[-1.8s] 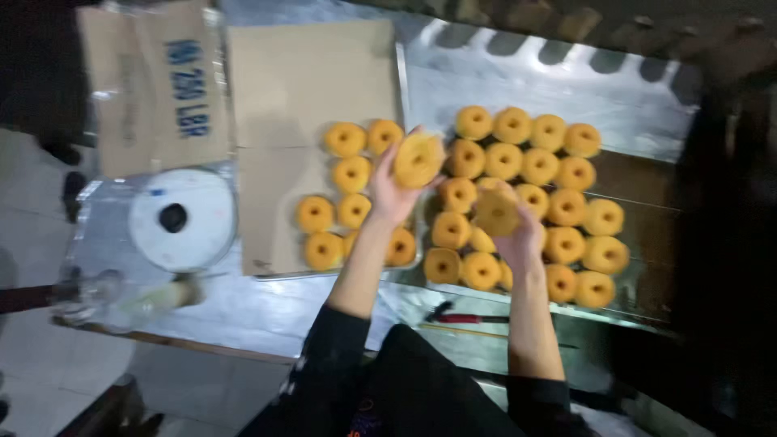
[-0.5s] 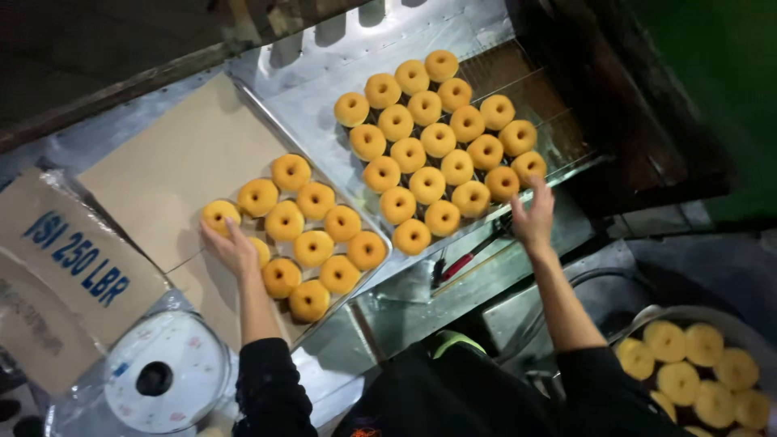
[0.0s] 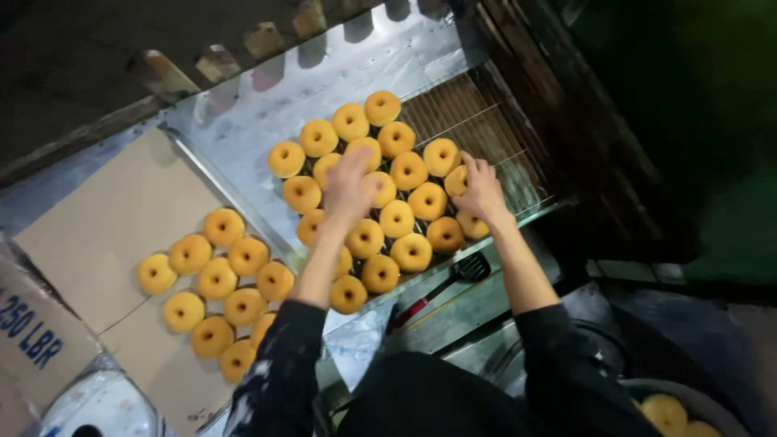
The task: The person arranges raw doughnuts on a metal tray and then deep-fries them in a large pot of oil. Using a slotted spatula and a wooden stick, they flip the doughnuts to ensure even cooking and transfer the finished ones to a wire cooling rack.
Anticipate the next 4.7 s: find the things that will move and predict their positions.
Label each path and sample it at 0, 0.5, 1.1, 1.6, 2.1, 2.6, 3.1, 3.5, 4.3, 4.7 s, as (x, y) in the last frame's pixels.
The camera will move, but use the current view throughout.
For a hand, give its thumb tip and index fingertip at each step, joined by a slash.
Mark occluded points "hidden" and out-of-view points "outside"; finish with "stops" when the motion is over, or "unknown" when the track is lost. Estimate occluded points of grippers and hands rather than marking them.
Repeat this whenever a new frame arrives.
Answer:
golden fried doughnut: (460, 182) (522, 201) (370, 250) (153, 359) (159, 364) (167, 356) (171, 361) stops
golden fried doughnut: (441, 157) (448, 155) (228, 318) (194, 391) (202, 386) stops
golden fried doughnut: (474, 223) (474, 223) (474, 223) (474, 223) (474, 223) (474, 223) (474, 223) (472, 218) (506, 183) (500, 193)
golden fried doughnut: (382, 108) (382, 108) (382, 108) (382, 108) (382, 108) (382, 108) (382, 108) (382, 108) (382, 103) (381, 88)
left hand: (367, 182)/(360, 150) (449, 173)/(453, 141) (222, 330)/(214, 306) (206, 399)/(155, 398) (150, 378)/(115, 377) (155, 371)/(125, 369) (208, 338)/(193, 322) (393, 217)/(389, 201) (396, 114)/(375, 89) (377, 87)/(369, 75)
right hand: (456, 200)/(465, 153) (564, 203)/(528, 172) (381, 244)/(354, 229) (143, 393)/(117, 371) (158, 343)/(144, 327) (145, 305)/(131, 285) (297, 265)/(285, 234) (475, 243)/(468, 197) (543, 184)/(506, 156) (533, 184)/(503, 162)

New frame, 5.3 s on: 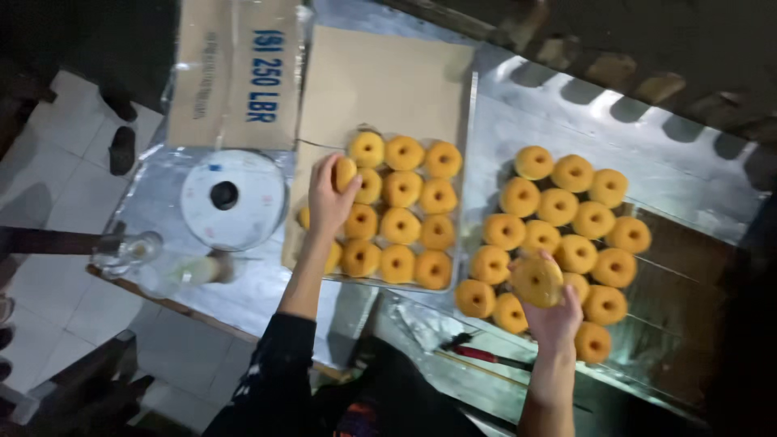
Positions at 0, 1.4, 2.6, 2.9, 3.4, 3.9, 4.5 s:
golden fried doughnut: (537, 279) (334, 143) stops
golden fried doughnut: (345, 174) (329, 179) stops
golden fried doughnut: (629, 235) (629, 235) (771, 318) (745, 266) (437, 119) (445, 121) (451, 125)
golden fried doughnut: (614, 268) (614, 268) (625, 275) (639, 253) (392, 115) (414, 120) (416, 121)
left hand: (359, 176)/(338, 152) (488, 238)/(496, 222) (625, 269)/(636, 262) (627, 255)/(651, 238) (397, 115)/(378, 99) (407, 116)/(393, 103) (586, 366)/(609, 357)
right hand: (570, 282)/(547, 249) (601, 339)/(627, 333) outside outside (428, 131)/(433, 103) (442, 127)/(452, 96) (597, 324)/(607, 288)

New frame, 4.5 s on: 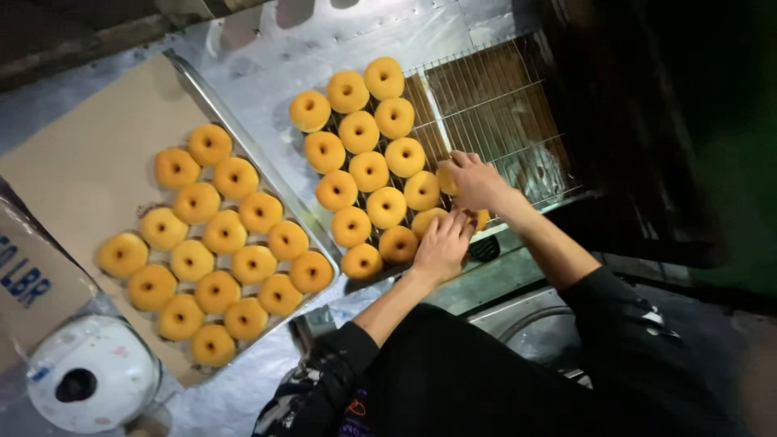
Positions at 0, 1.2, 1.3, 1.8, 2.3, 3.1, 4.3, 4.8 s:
black slotted spatula with red handle: (481, 250) (481, 250) (481, 250) (481, 250) (481, 250) (481, 250) (433, 273) (440, 337)
long wooden stick: (451, 278) (451, 278) (451, 278) (451, 278) (451, 278) (451, 278) outside outside
golden fried doughnut: (450, 178) (343, 187) (273, 208) (114, 182) (117, 191) (123, 212) hidden hidden
golden fried doughnut: (475, 218) (239, 243) (156, 255) (83, 201) (96, 207) (83, 242) hidden hidden
left hand: (464, 247)/(471, 226) (249, 257)/(212, 236) (175, 265)/(121, 249) (106, 212)/(52, 194) (117, 212)/(78, 197) (359, 316)/(363, 309) (411, 400)/(408, 385) outside
right hand: (455, 201)/(442, 166) (350, 174)/(327, 155) (273, 199)/(253, 180) (116, 202)/(101, 171) (120, 216)/(97, 182) (422, 305)/(437, 303) outside outside

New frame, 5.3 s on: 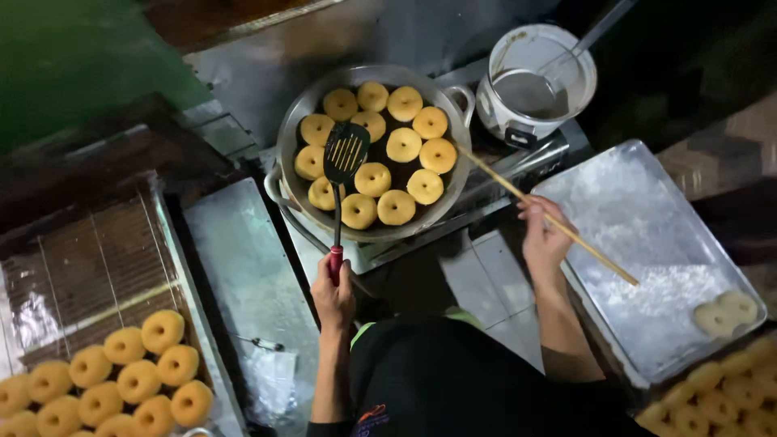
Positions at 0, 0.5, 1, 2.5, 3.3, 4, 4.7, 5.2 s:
black slotted spatula with red handle: (339, 206) (313, 205) (305, 218) (289, 228) (290, 228) (283, 230) (285, 231) (295, 232)
long wooden stick: (546, 215) (475, 220) (428, 225) (414, 206) (423, 205) (388, 181) (398, 174) (419, 184)
left hand: (346, 265)/(337, 256) (315, 262)/(310, 254) (304, 272)/(299, 264) (295, 282)/(289, 274) (296, 283)/(290, 275) (291, 285)/(285, 278) (292, 285)/(287, 278) (304, 285)/(295, 276)
right hand: (536, 204)/(529, 199) (472, 213)/(469, 208) (428, 221)/(428, 216) (409, 191)/(410, 189) (415, 190)/(415, 185) (391, 164)/(392, 169) (393, 170)/(394, 169) (417, 175)/(417, 176)

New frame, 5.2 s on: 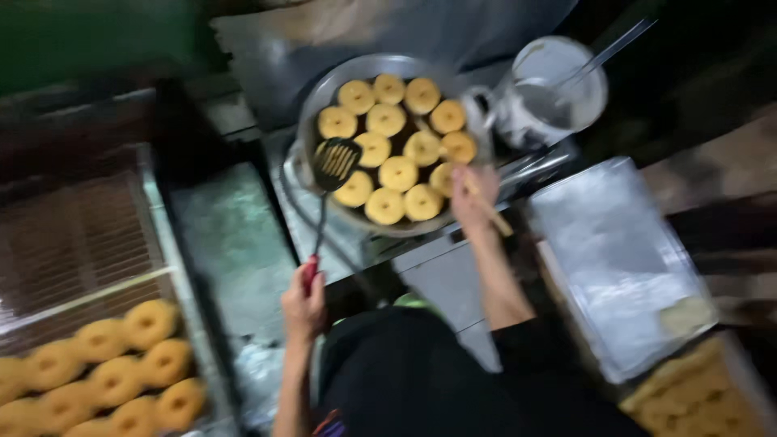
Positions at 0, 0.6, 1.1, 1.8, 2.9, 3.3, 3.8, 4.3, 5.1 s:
black slotted spatula with red handle: (322, 218) (331, 217) (352, 198) (381, 178) (385, 190) (383, 192) (384, 197) (383, 197) (361, 196)
long wooden stick: (464, 177) (488, 181) (499, 151) (516, 133) (476, 126) (483, 130) (508, 150) (521, 159) (515, 168)
left hand: (325, 275)/(316, 265) (334, 274)/(321, 260) (363, 251)/(350, 241) (403, 228)/(390, 223) (408, 236)/(395, 234) (408, 238)/(395, 237) (408, 240)/(397, 237) (408, 243)/(395, 239) (383, 244)/(373, 240)
right hand: (457, 169)/(456, 170) (476, 171)/(471, 165) (497, 152)/(494, 146) (513, 132)/(505, 127) (474, 127)/(469, 122) (478, 131)/(475, 127) (509, 149)/(503, 145) (525, 160)/(518, 154) (519, 170)/(512, 163)

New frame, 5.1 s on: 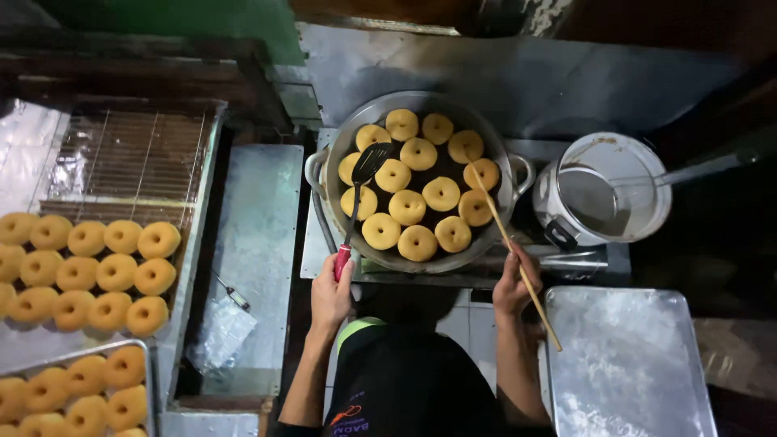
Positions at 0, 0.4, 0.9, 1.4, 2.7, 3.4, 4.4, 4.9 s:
black slotted spatula with red handle: (354, 212) (358, 205) (347, 207) (349, 213) (348, 215) (350, 216) (331, 218) (332, 217)
long wooden stick: (512, 249) (497, 262) (481, 261) (503, 310) (469, 287) (479, 288) (468, 244) (478, 256)
left hand: (352, 263)/(348, 256) (348, 253)/(344, 245) (333, 253)/(332, 244) (331, 260)/(331, 252) (330, 262)/(330, 255) (332, 263)/(331, 255) (317, 267)/(316, 260) (317, 268)/(316, 259)
right hand: (515, 252)/(511, 242) (497, 257)/(495, 246) (481, 264)/(482, 255) (502, 303)/(499, 293) (463, 282)/(467, 271) (473, 283)/(472, 273) (461, 233)/(465, 226) (469, 237)/(470, 231)

